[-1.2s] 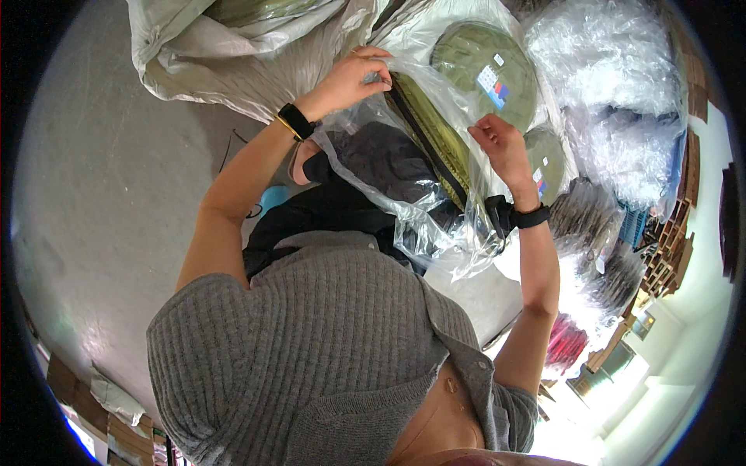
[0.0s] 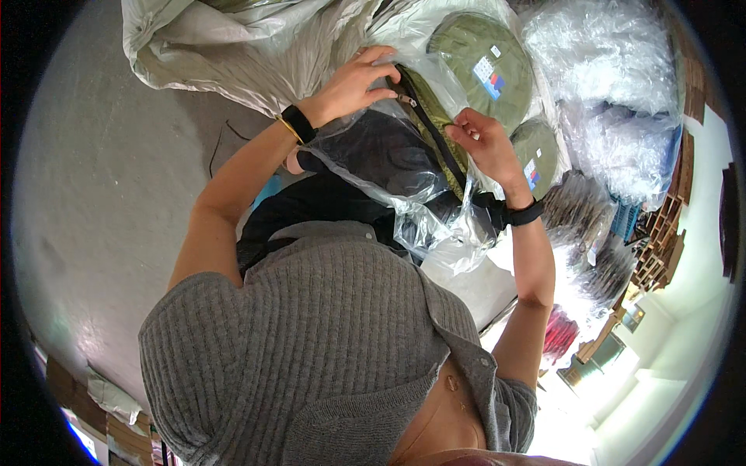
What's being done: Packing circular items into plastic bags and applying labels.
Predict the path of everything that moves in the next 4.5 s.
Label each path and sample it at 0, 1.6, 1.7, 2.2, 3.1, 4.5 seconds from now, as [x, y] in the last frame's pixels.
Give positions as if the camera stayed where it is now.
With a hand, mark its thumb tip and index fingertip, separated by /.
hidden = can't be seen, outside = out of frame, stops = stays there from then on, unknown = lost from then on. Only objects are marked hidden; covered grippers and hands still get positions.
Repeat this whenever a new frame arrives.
round olive-green zippered case: [429, 128] [472, 179] [472, 181] [474, 169] [482, 162] [480, 166]
clear plastic bag: [408, 163] [431, 178] [432, 180] [451, 189] stops
left hand: [395, 90]/[394, 80] [458, 140]/[465, 136] [458, 144]/[466, 139] [461, 163]/[462, 158] [455, 144]/[463, 140] [451, 154]/[479, 146]
right hand: [453, 131]/[465, 133] [490, 200]/[494, 206] [490, 199]/[494, 204] [489, 183]/[491, 185] [460, 170]/[469, 164] [485, 208]/[487, 202]

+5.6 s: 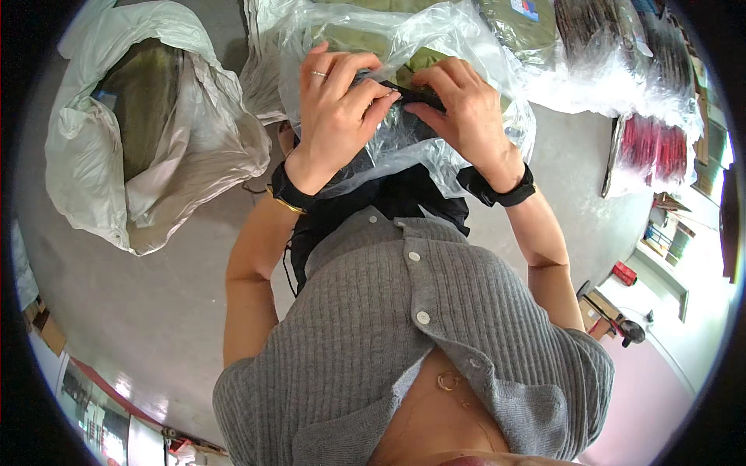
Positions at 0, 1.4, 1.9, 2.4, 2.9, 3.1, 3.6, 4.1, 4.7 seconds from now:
round olive-green zippered case: [408, 70] [445, 73] [408, 88] [410, 77] outside outside outside outside outside
clear plastic bag: [402, 105] [420, 120] [402, 122] [403, 105] outside outside outside outside outside
left hand: [391, 95]/[381, 93] [222, 224]/[242, 206] [218, 48]/[220, 63] [270, 44]/[280, 50] [127, 14]/outside [103, 49]/[136, 7] [72, 105]/[106, 48] unknown
right hand: [421, 104]/[426, 85] [598, 185]/[593, 172] [516, 114]/[494, 114] [522, 95]/[508, 89] [600, 81]/[595, 64] [601, 86]/[588, 65] [596, 105]/[577, 75] [577, 105]/[560, 75] [623, 106]/[607, 76]

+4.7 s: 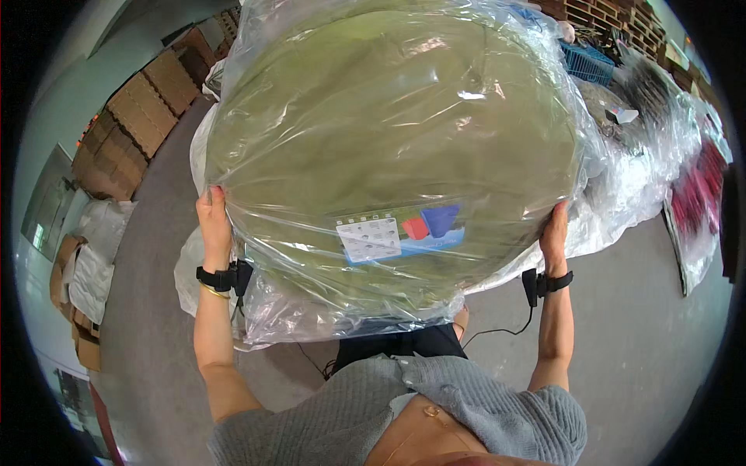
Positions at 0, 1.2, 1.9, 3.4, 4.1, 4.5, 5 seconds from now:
round olive-green zippered case: [394, 157] [396, 186] [410, 258] [400, 280] [391, 295] [401, 292] [399, 277]
clear plastic bag: [394, 169] [390, 201] [405, 281] [402, 303] [397, 310] [402, 305] [398, 289]
left hand: [215, 186]/[232, 183] [282, 286]/[281, 278] [331, 231]/[339, 236] [321, 255]/[313, 247] [302, 247]/[298, 252] [325, 241]/[329, 253] [334, 235]/[331, 232]
right hand: [563, 199]/[548, 187] [541, 240]/[535, 231] [497, 262]/[492, 265] [501, 276]/[502, 280] [502, 271]/[511, 275] [500, 255]/[501, 259] [497, 261]/[500, 265]

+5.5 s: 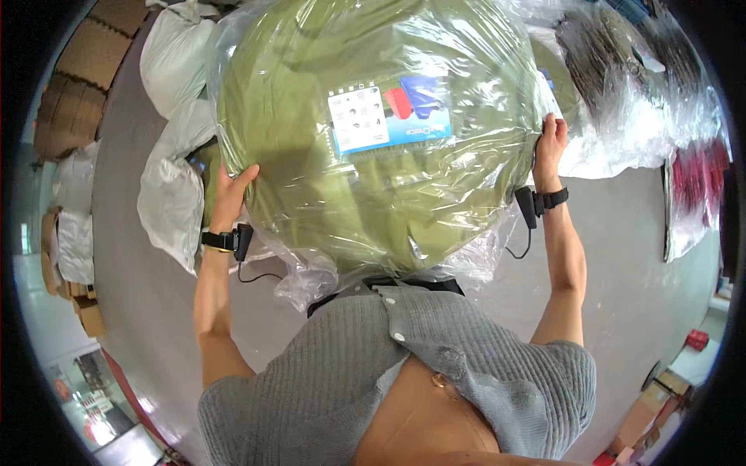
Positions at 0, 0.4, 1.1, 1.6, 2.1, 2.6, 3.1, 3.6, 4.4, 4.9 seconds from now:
round olive-green zippered case: [379, 122] [373, 164] [376, 158] [376, 158] [376, 158] [376, 158] [376, 158] [376, 158] [358, 185] [403, 135]
clear plastic bag: [379, 134] [373, 168] [374, 161] [374, 161] [374, 161] [374, 161] [374, 161] [374, 161] [363, 188] [397, 160]
sheet of warning labels: hidden hidden [356, 71] [252, 137] [259, 128] [258, 155] [265, 161] [341, 133] [504, 156] [494, 156]
small white warning sticker: hidden hidden hidden [309, 154] [319, 159] [335, 107] [331, 119] [297, 132] [264, 147] [384, 59]
left hand: [257, 168]/[248, 150] [256, 228]/[247, 210] [235, 188]/[208, 148] [287, 178]/[239, 138] [299, 191]/[280, 149] [275, 225]/[274, 189] [287, 244]/[284, 203] [305, 255]/[308, 203] [231, 245]/[243, 240] [298, 111]/[298, 103]
right hand: [553, 117]/[545, 123] [557, 164]/[552, 169] [425, 93]/[420, 79] [335, 150]/[317, 123] [339, 153]/[327, 143] [347, 99]/[346, 96] [338, 112]/[349, 101] [393, 145]/[384, 133] [502, 181]/[497, 184] [521, 135]/[511, 136]

